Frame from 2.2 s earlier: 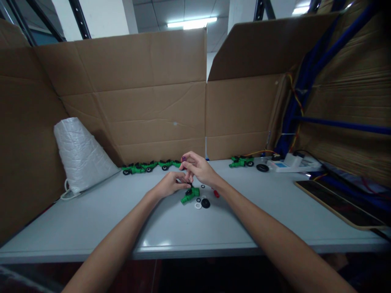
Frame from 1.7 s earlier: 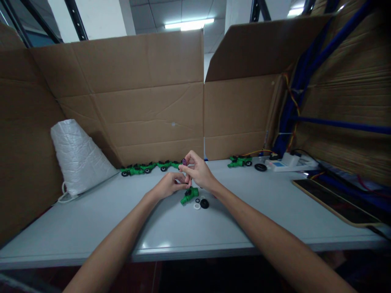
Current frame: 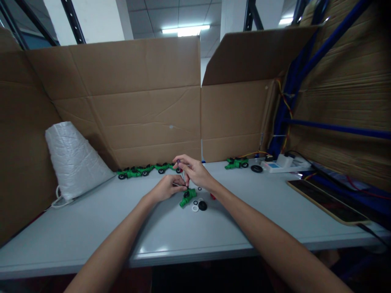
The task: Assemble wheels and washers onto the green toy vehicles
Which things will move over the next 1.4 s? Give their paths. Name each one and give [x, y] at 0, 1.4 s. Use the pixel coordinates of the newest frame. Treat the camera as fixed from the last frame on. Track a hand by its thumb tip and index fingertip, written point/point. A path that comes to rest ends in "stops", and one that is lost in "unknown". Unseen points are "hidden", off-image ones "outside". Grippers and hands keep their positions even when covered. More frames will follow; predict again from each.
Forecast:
small screwdriver with purple cap: [184, 173] [197, 160]
right hand: [179, 164]/[174, 162] [192, 159]/[195, 159]

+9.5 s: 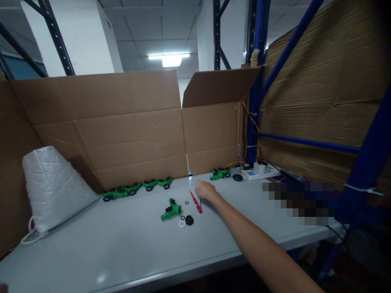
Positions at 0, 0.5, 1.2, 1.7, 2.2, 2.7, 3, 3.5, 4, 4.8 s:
green plastic toy body: [172, 211] [172, 211] [175, 213] [173, 208] [169, 204] [168, 200] [166, 198] [164, 201] [165, 196] [167, 188]
right hand: [199, 189]/[198, 187] [199, 188]/[199, 187] [197, 190]/[198, 184] [182, 187]/[183, 185] [173, 200]/[172, 198] [171, 198]/[173, 195] [170, 195]/[173, 194] [172, 201]/[169, 198] [171, 193]/[173, 193] [172, 185]/[174, 194]

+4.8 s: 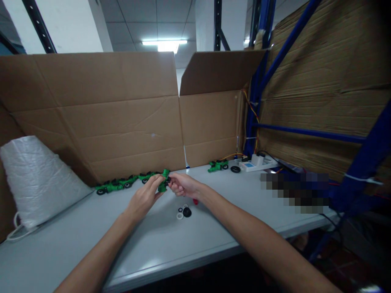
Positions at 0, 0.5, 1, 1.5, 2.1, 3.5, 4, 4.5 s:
green plastic toy body: [164, 181] [158, 176] [158, 180] [160, 183] [158, 185] [159, 178] [161, 189] [163, 184]
left hand: [163, 192]/[165, 179] [164, 185]/[153, 167] [153, 175]/[159, 172] [156, 177]/[160, 174] [155, 176]/[164, 176] [163, 185]/[158, 168] [158, 177]/[167, 182] [166, 186]/[163, 174]
right hand: [169, 177]/[171, 186] [167, 174]/[169, 182] [163, 181]/[165, 183] [162, 183]/[166, 188] [163, 180]/[166, 181] [163, 177]/[169, 181] [164, 181]/[168, 183] [165, 177]/[168, 186]

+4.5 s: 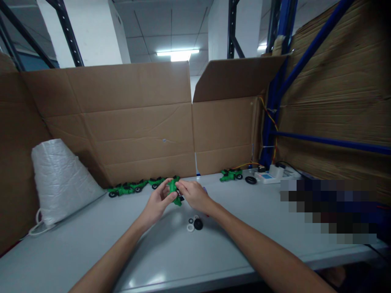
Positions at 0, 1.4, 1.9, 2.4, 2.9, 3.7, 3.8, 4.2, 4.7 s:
left hand: [177, 194]/[175, 180] [176, 194]/[169, 174] [172, 189]/[168, 176] [174, 191]/[171, 177] [176, 191]/[171, 177] [173, 191]/[171, 179] stops
right hand: [177, 184]/[179, 194] [181, 191]/[181, 191] [178, 191]/[175, 189] [177, 191]/[180, 189] [178, 187]/[182, 188] [179, 195]/[178, 194] [179, 195]/[178, 194] [177, 192]/[175, 189] [176, 194]/[180, 191]

